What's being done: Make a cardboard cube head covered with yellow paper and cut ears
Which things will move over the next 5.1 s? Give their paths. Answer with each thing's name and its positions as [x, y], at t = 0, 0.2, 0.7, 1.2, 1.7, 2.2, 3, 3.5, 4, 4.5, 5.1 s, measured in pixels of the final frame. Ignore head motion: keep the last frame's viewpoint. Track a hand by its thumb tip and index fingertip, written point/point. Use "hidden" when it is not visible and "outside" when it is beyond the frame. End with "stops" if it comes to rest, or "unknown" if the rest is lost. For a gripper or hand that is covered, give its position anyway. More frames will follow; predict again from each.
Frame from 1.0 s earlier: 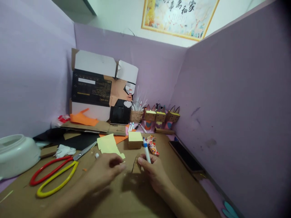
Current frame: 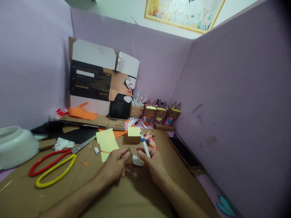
white marker with blue tip: [145, 147] [144, 147] [149, 143] [150, 142] [146, 148] [146, 147] [146, 148] [139, 148] [141, 147] [145, 145] [152, 144]
triangular cardboard ear: [137, 161] [137, 161] [137, 161] [131, 150] [136, 152] [136, 156] [135, 156] [135, 165] [134, 162] [131, 156] [134, 156]
triangular cardboard ear: [130, 160] [130, 151] [144, 157] [139, 150] [138, 152] [138, 156] [137, 156] [137, 165] [136, 163] hidden hidden
left hand: [133, 151]/[130, 160] [134, 155]/[135, 159] [131, 161]/[138, 156] [129, 148]/[134, 148] [138, 153]/[140, 157] [139, 161]/[140, 163] [139, 160]/[139, 164] [138, 163]/[134, 163] [138, 158]/[133, 159] [132, 160]/[131, 155] [139, 160]/[137, 168]
right hand: [138, 151]/[138, 150] [137, 153]/[137, 152] [142, 148]/[146, 153] [143, 147]/[144, 150] [138, 154]/[140, 154] [138, 156]/[140, 155] [138, 155]/[139, 156] [135, 156]/[142, 159] [137, 153]/[139, 155] [138, 153]/[141, 154] [138, 152]/[149, 156]

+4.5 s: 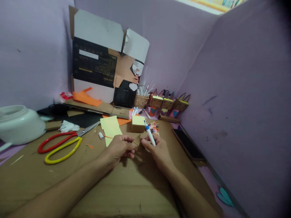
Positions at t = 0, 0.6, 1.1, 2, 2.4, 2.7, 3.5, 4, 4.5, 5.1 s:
white marker with blue tip: [150, 134] [158, 133] [157, 133] [152, 140] [149, 141] [146, 143] [160, 142] [155, 148] [153, 150] [153, 149]
triangular cardboard ear: [136, 143] [139, 143] [135, 139] [134, 133] [133, 133] [133, 133] [137, 144] [135, 144] [135, 142] [137, 140]
left hand: [136, 147]/[135, 142] [143, 147]/[140, 154] [137, 142]/[135, 150] [139, 138]/[138, 140] [137, 140]/[136, 142] [136, 138]/[134, 141] [139, 146]/[137, 153] stops
right hand: [142, 141]/[145, 142] [143, 139]/[153, 144] [158, 133]/[155, 123] [157, 142]/[154, 135] [153, 145]/[152, 139] [149, 148]/[149, 140] [157, 138]/[151, 140] [145, 146]/[145, 145] [143, 147]/[142, 147] [143, 148]/[141, 146]

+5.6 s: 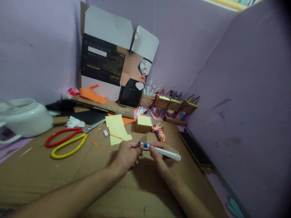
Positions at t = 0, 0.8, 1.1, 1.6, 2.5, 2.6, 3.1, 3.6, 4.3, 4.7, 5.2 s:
white marker with blue tip: [161, 151] [166, 148] [166, 148] [162, 151] [168, 145] [168, 145] [165, 147] [166, 146] [168, 145] [172, 145] [171, 144]
right hand: [151, 148]/[149, 147] [155, 142]/[154, 142] [155, 142]/[154, 141] [151, 147]/[150, 148] [159, 139]/[157, 139] [159, 139]/[157, 139] [155, 142]/[153, 141] [156, 141]/[154, 140] [158, 139]/[156, 139] [161, 138]/[160, 138] [161, 137]/[160, 137]

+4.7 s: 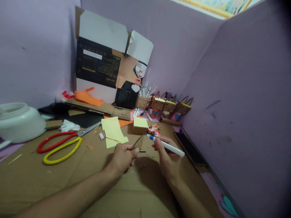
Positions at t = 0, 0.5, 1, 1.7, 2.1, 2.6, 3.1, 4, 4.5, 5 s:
white marker with blue tip: [166, 146] [166, 145] [164, 146] [161, 148] [159, 149] [157, 151] [154, 153] [169, 145] [157, 144] [152, 147]
left hand: [139, 149]/[137, 157] [139, 149]/[137, 157] [139, 149]/[136, 158] [139, 149]/[137, 158] [139, 149]/[137, 157] [140, 147]/[137, 157] [137, 151]/[137, 156] [139, 148]/[137, 156] [144, 150]/[142, 153] [141, 152]/[137, 150]
right hand: [157, 139]/[155, 139] [156, 139]/[156, 139] [154, 140]/[153, 140] [150, 143]/[149, 143] [149, 145]/[148, 145] [147, 147]/[145, 148] [145, 150]/[143, 151] [159, 139]/[158, 135] [145, 147]/[150, 139] [140, 152]/[144, 143]

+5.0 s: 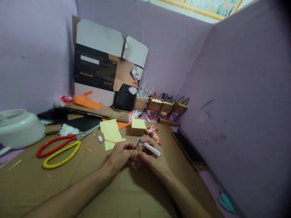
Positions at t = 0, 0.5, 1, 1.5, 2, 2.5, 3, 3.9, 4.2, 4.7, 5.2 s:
white marker with blue tip: [150, 147] [155, 145] [156, 145] [155, 145] [154, 146] [151, 148] [150, 148] [156, 149] stops
triangular cardboard ear: [138, 147] [141, 146] [141, 146] [140, 147] [140, 147] [139, 147] [135, 152] [133, 156] stops
left hand: [139, 153]/[135, 152] [133, 139]/[130, 136] [134, 142]/[134, 136] [131, 138]/[130, 136] [128, 138]/[125, 139] [138, 151]/[138, 148] [135, 155]/[132, 155] stops
right hand: [138, 153]/[141, 144] [144, 147]/[147, 139] [144, 147]/[147, 140] [143, 147]/[146, 141] [143, 148]/[146, 142] [140, 152]/[143, 145] [141, 147]/[141, 142] [148, 146]/[147, 148] stops

